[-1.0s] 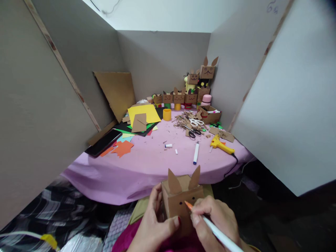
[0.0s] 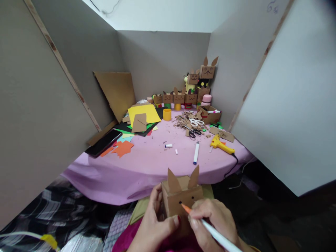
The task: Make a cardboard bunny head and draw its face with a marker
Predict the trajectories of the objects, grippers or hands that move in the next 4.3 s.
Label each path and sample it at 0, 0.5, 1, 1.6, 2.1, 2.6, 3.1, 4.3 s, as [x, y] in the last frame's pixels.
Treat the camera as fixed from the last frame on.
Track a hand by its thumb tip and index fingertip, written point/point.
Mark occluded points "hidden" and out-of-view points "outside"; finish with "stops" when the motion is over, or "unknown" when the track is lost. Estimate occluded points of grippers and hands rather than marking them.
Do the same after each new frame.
white marker with orange tip: [212, 230] [217, 229] [221, 226] [220, 226] [218, 226] [217, 228] [221, 227] [223, 225]
right hand: [196, 216]/[192, 223] [200, 216]/[197, 221] [202, 211]/[199, 215] [200, 211]/[197, 214] [200, 211]/[195, 214] [201, 214]/[197, 219] [203, 212]/[199, 220] [204, 209]/[200, 215]

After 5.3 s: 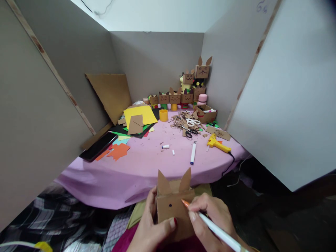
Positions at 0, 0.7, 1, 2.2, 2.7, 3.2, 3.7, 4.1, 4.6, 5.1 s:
cardboard bunny head with dot eyes: [176, 208] [176, 208] [176, 207] [175, 207] [176, 207] [177, 208] [176, 208] [175, 206] [172, 200] [174, 202]
white marker with orange tip: [214, 228] [214, 229] [215, 228] [220, 225] [219, 225] [216, 226] [214, 227] [219, 231] [210, 231] [202, 229]
left hand: [174, 217]/[163, 183] [174, 216]/[161, 181] [174, 216]/[161, 181] [173, 215]/[162, 182] [175, 216]/[163, 182] [175, 217]/[163, 183] [174, 216]/[162, 183] [173, 213]/[162, 180] [171, 207]/[165, 186] [174, 212]/[163, 185]
right hand: [196, 213]/[191, 216] [198, 217]/[193, 222] [198, 215]/[195, 222] [200, 212]/[198, 218] [198, 212]/[196, 218] [196, 211]/[194, 218] [196, 214]/[193, 219] [200, 218]/[199, 225] [195, 216]/[192, 225] [185, 213]/[183, 219]

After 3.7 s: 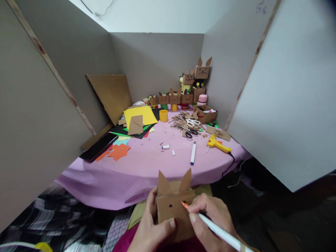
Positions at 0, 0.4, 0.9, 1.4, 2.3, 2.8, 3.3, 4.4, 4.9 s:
cardboard bunny head with dot eyes: [176, 209] [175, 207] [172, 201] stops
white marker with orange tip: [214, 228] [219, 231] [210, 232] [202, 230] [202, 228] [202, 229] [200, 230] [204, 229] [208, 227]
left hand: [174, 217]/[162, 183] [173, 213]/[162, 181] [171, 208]/[165, 186] [173, 213]/[163, 186] [177, 215]/[163, 186] [178, 213]/[164, 185] [182, 214]/[165, 186] [177, 214]/[163, 185] [176, 215]/[163, 186]
right hand: [196, 214]/[193, 220] [200, 219]/[199, 226] [194, 217]/[191, 225] [185, 213]/[182, 219] [185, 213]/[183, 218] [183, 213]/[180, 217] [181, 217]/[178, 221] [186, 216]/[184, 224] [188, 213]/[186, 219]

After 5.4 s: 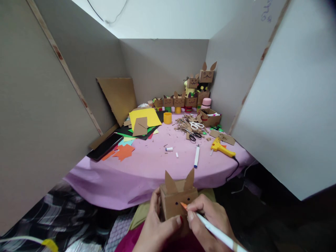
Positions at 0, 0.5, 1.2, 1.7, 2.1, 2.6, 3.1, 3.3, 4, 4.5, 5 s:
right hand: [191, 213]/[190, 219] [190, 212]/[189, 218] [189, 211]/[187, 217] [187, 214]/[185, 216] [192, 207]/[192, 214] [186, 212]/[186, 217] [185, 216]/[183, 221] [188, 217]/[186, 222] [188, 211]/[188, 217] [191, 213]/[191, 220] [188, 216]/[189, 223]

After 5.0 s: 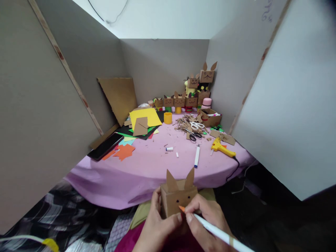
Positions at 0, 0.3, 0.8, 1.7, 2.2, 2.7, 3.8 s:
cardboard bunny head with dot eyes: [179, 201] [179, 201] [178, 200] [168, 170] [159, 143] [151, 141] hidden
white marker with orange tip: [212, 228] [211, 229] [209, 228] [197, 185] [187, 177] [184, 181] [228, 221]
left hand: [183, 212]/[169, 185] [183, 212]/[169, 186] [185, 212]/[169, 186] [167, 175]/[162, 151] [153, 137]/[155, 133] [147, 140]/[150, 136] unknown
right hand: [188, 215]/[189, 223] [188, 215]/[186, 222] [185, 217]/[184, 221] [182, 181]/[184, 167] [177, 172]/[178, 165] [177, 175]/[176, 168] [215, 210]/[209, 214]

